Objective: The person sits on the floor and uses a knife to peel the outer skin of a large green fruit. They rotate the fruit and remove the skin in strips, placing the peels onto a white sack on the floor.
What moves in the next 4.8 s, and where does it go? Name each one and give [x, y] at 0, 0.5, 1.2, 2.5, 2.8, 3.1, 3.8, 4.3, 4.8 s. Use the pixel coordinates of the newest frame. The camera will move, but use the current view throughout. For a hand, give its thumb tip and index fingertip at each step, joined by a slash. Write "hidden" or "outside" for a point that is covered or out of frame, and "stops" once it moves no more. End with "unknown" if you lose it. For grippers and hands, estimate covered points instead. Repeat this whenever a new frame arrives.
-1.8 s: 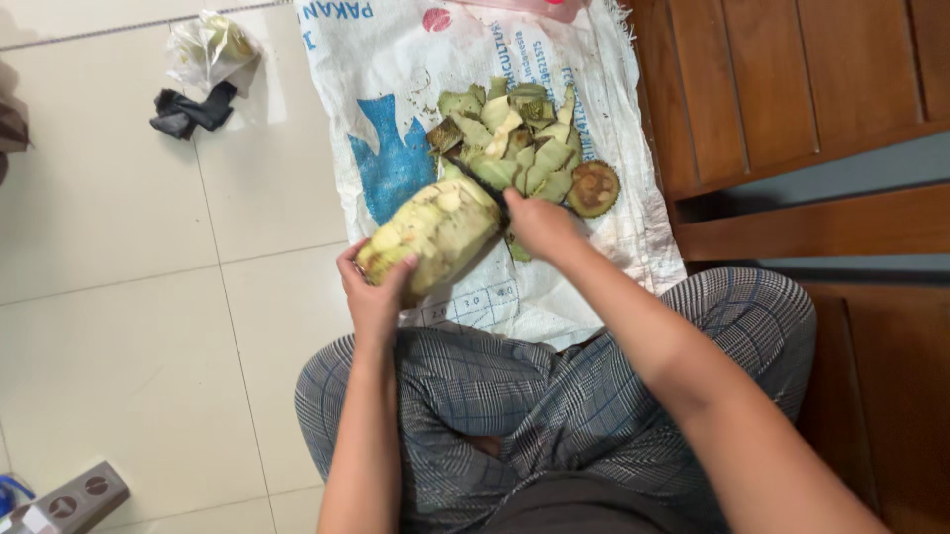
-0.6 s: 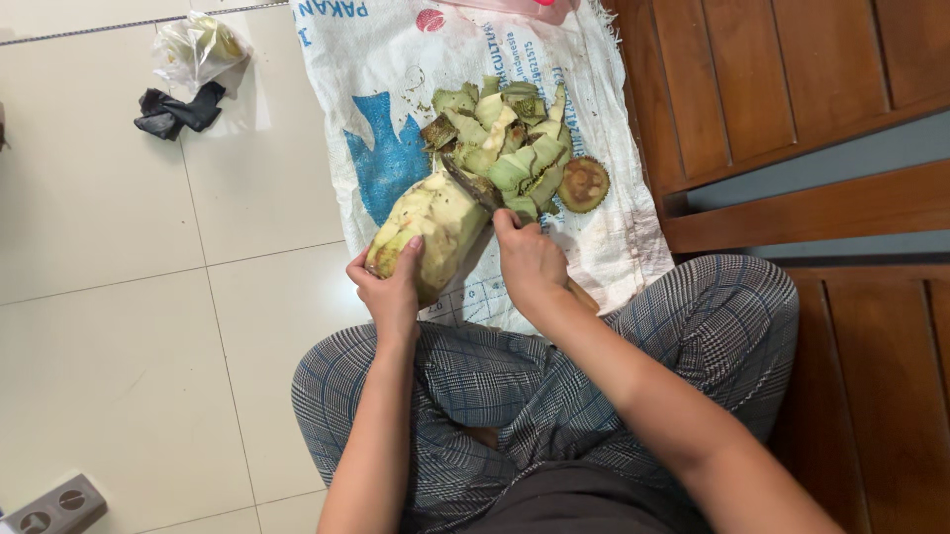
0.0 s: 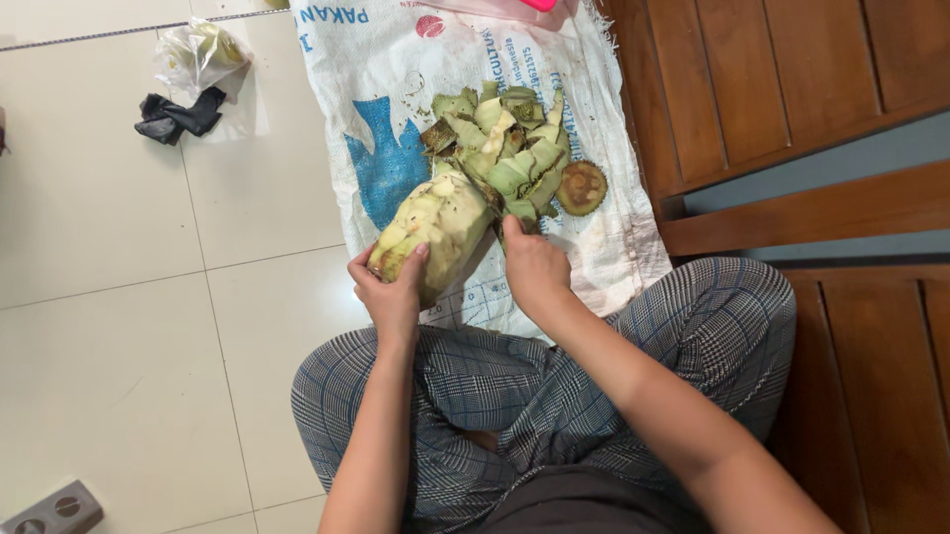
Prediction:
left hand: [421, 248]/[374, 249] [420, 250]/[377, 250] [416, 251]/[375, 249] [433, 250]/[376, 245] [426, 249]/[375, 247] [422, 249]/[371, 248] [410, 249]/[373, 249] [405, 248]/[372, 250] [400, 240]/[366, 240]
right hand: [521, 245]/[516, 234] [522, 242]/[518, 232] [526, 236]/[521, 219] [515, 231]/[511, 215] [526, 248]/[522, 226] [516, 231]/[513, 218] [520, 241]/[518, 224] [519, 236]/[516, 223] [512, 224]/[509, 212]

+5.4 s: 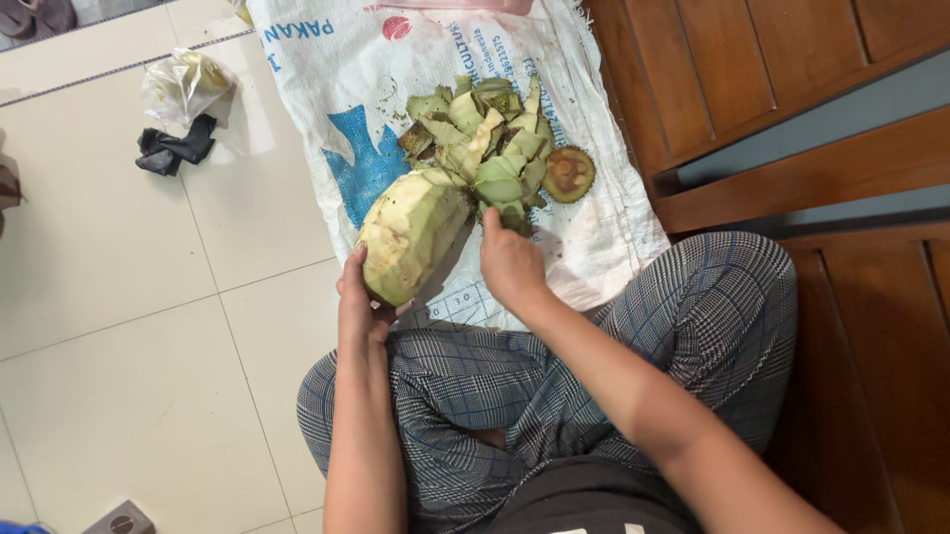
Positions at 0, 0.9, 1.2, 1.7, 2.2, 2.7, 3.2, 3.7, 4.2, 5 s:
large peeled green fruit: [414, 234] [423, 234] [421, 236] [419, 238] [419, 239] [409, 236] [392, 229] [392, 222] [386, 218] [399, 230]
knife with wooden handle: [479, 208] [483, 204] [475, 193] [472, 192] [471, 199] [479, 212] [504, 191] [454, 166] [431, 139] [465, 149]
left hand: [358, 246]/[361, 260] [381, 250]/[370, 269] [379, 251]/[368, 271] [373, 251]/[368, 271] [368, 254]/[366, 269] [349, 254]/[379, 251] [341, 256]/[385, 248] [342, 255]/[392, 247] [363, 251]/[378, 246] [342, 252]/[383, 249]
right hand: [488, 239]/[493, 217] [494, 239]/[493, 219] [491, 225]/[488, 209] [493, 227]/[491, 210] [494, 230]/[492, 214] [497, 241]/[496, 224] [495, 207]/[494, 206] [427, 182]/[444, 197] [407, 159]/[425, 163] [478, 155]/[488, 158]

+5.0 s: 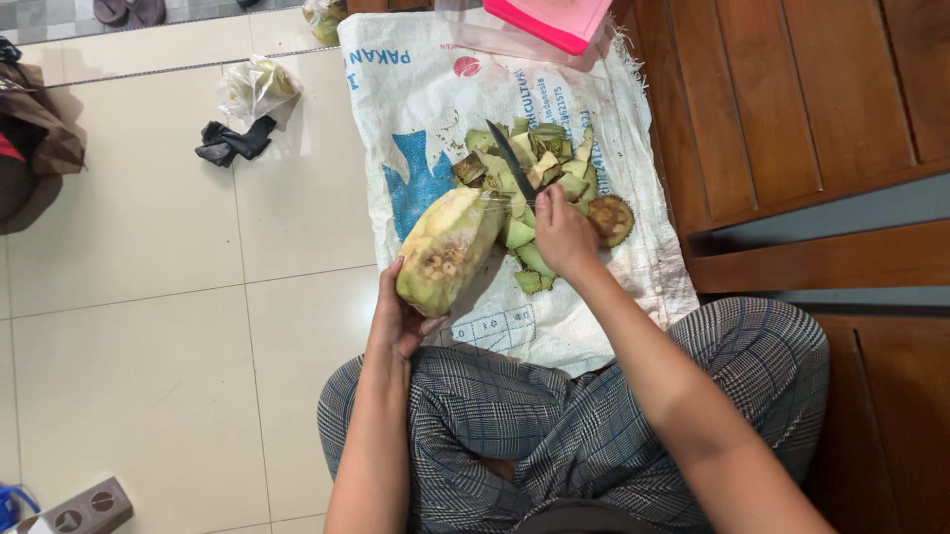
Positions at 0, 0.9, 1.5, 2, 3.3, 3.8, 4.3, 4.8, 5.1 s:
knife with wooden handle: [525, 184] [493, 229] [487, 226] [485, 211] [528, 210] [522, 216] [505, 191] [531, 187] [513, 223]
left hand: [394, 262]/[428, 266] [414, 266]/[386, 277] [432, 268]/[388, 266] [432, 270]/[391, 269] [401, 260]/[385, 269] [396, 253]/[391, 262] [401, 254]/[427, 263] [441, 274]/[385, 272] [454, 267]/[403, 226]
right hand: [538, 191]/[544, 195] [501, 249]/[513, 238] [496, 249]/[510, 230] [496, 234]/[507, 221] [537, 229]/[545, 227] [525, 228]/[531, 229] [482, 209]/[500, 220] [546, 187]/[541, 207] [525, 246]/[541, 238]

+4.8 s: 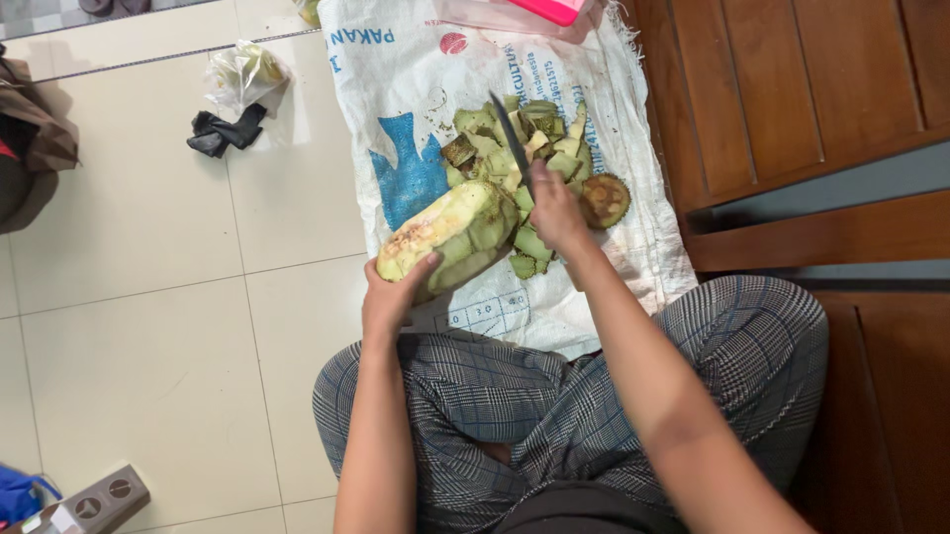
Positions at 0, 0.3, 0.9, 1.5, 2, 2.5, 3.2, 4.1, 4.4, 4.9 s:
large peeled green fruit: [448, 239] [453, 237] [453, 235] [455, 233] [454, 237] [454, 237] [458, 233] [462, 235] [466, 232] [468, 222]
knife with wooden handle: [524, 166] [505, 204] [497, 231] [504, 224] [500, 218] [494, 205] [499, 193] [514, 196] [547, 185] [527, 202]
left hand: [433, 258]/[379, 257] [446, 250]/[393, 210] [487, 273]/[440, 203] [488, 276]/[440, 204] [487, 274]/[440, 205] [486, 271]/[440, 203] [484, 272]/[442, 208] [483, 274]/[440, 215] [492, 277]/[441, 212] [469, 274]/[429, 200]
right hand: [538, 166]/[536, 187] [518, 227]/[535, 218] [504, 248]/[517, 229] [509, 243]/[523, 227] [511, 240]/[523, 233] [506, 223]/[522, 218] [510, 206]/[526, 201] [522, 196]/[533, 200] [563, 194]/[553, 193] [536, 212]/[542, 211]

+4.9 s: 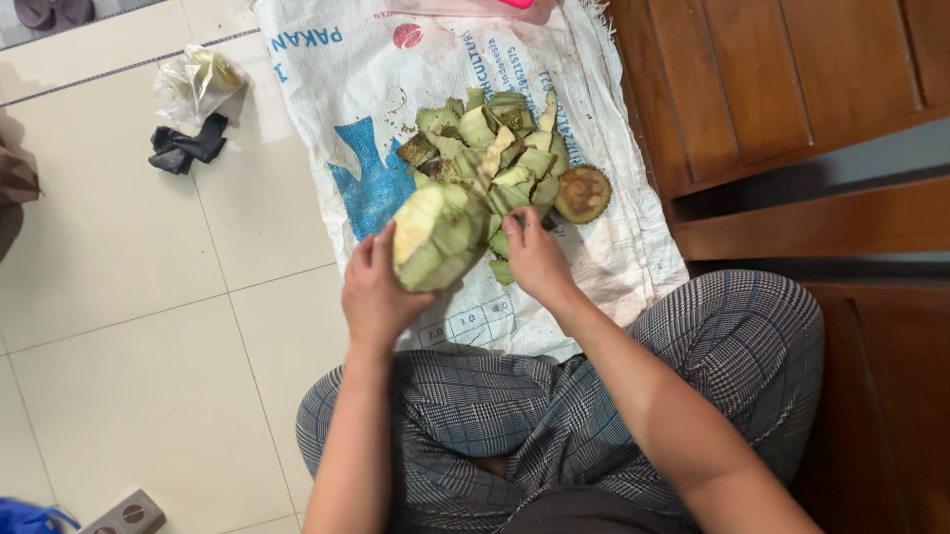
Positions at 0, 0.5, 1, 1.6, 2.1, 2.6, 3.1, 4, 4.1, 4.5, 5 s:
large peeled green fruit: [433, 239] [405, 246] [405, 249] [404, 244] [411, 244] [417, 236] [420, 226] [420, 228] [419, 227] [416, 226] [429, 231]
knife with wooden handle: [497, 208] [455, 209] [448, 210] [452, 208] [449, 190] [456, 201] [443, 188] [442, 177] [446, 180] [441, 175] [452, 172]
left hand: [441, 293]/[388, 221] [412, 277]/[367, 223] [412, 276]/[366, 224] [408, 274]/[369, 223] [415, 277]/[373, 223] [428, 278]/[377, 214] [450, 260]/[392, 198] [439, 268]/[391, 198] [436, 271]/[390, 199] [436, 271]/[385, 197] [441, 276]/[399, 203]
right hand: [507, 219]/[515, 215] [474, 231]/[478, 220] [466, 237]/[472, 220] [470, 232]/[475, 219] [468, 215]/[475, 205] [471, 220]/[481, 210] [461, 207]/[468, 198] [460, 191]/[472, 191] [465, 198]/[474, 202] [454, 185]/[467, 185] [461, 177]/[472, 182]

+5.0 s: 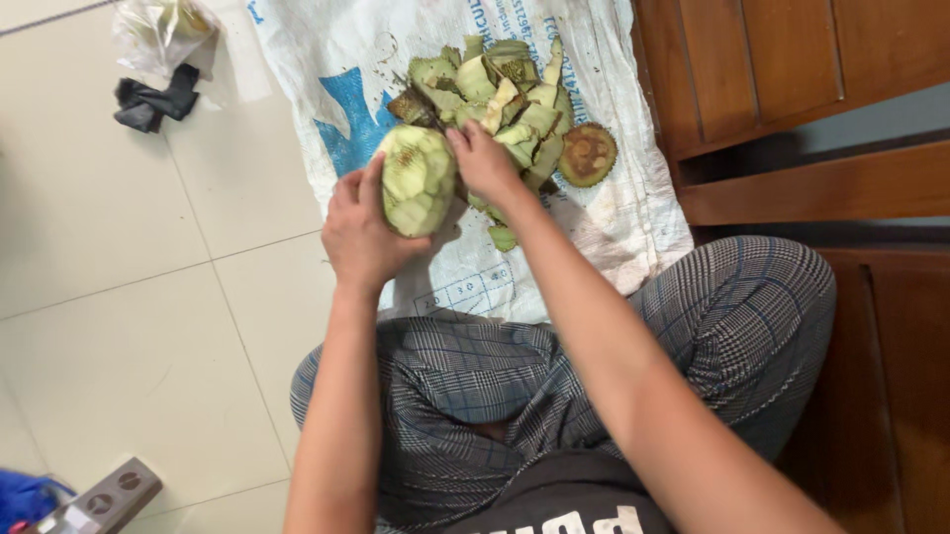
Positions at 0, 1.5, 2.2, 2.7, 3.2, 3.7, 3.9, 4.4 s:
large peeled green fruit: [413, 184] [410, 195] [415, 200] stops
knife with wooden handle: [436, 120] [413, 179] [490, 147] [430, 185] [440, 180] [448, 173] [461, 135] [498, 128]
left hand: [426, 232]/[378, 153] [439, 234]/[375, 175] [450, 239]/[380, 175] [450, 232]/[385, 184] [453, 237]/[385, 178] [454, 234]/[389, 174] [451, 247]/[400, 179] [451, 251]/[391, 169]
right hand: [446, 126]/[458, 131] [427, 199]/[445, 188] [503, 162]/[517, 170] [445, 206]/[463, 189] [455, 202]/[476, 191] [463, 195]/[484, 186] [476, 153]/[495, 152] [512, 149]/[523, 158]

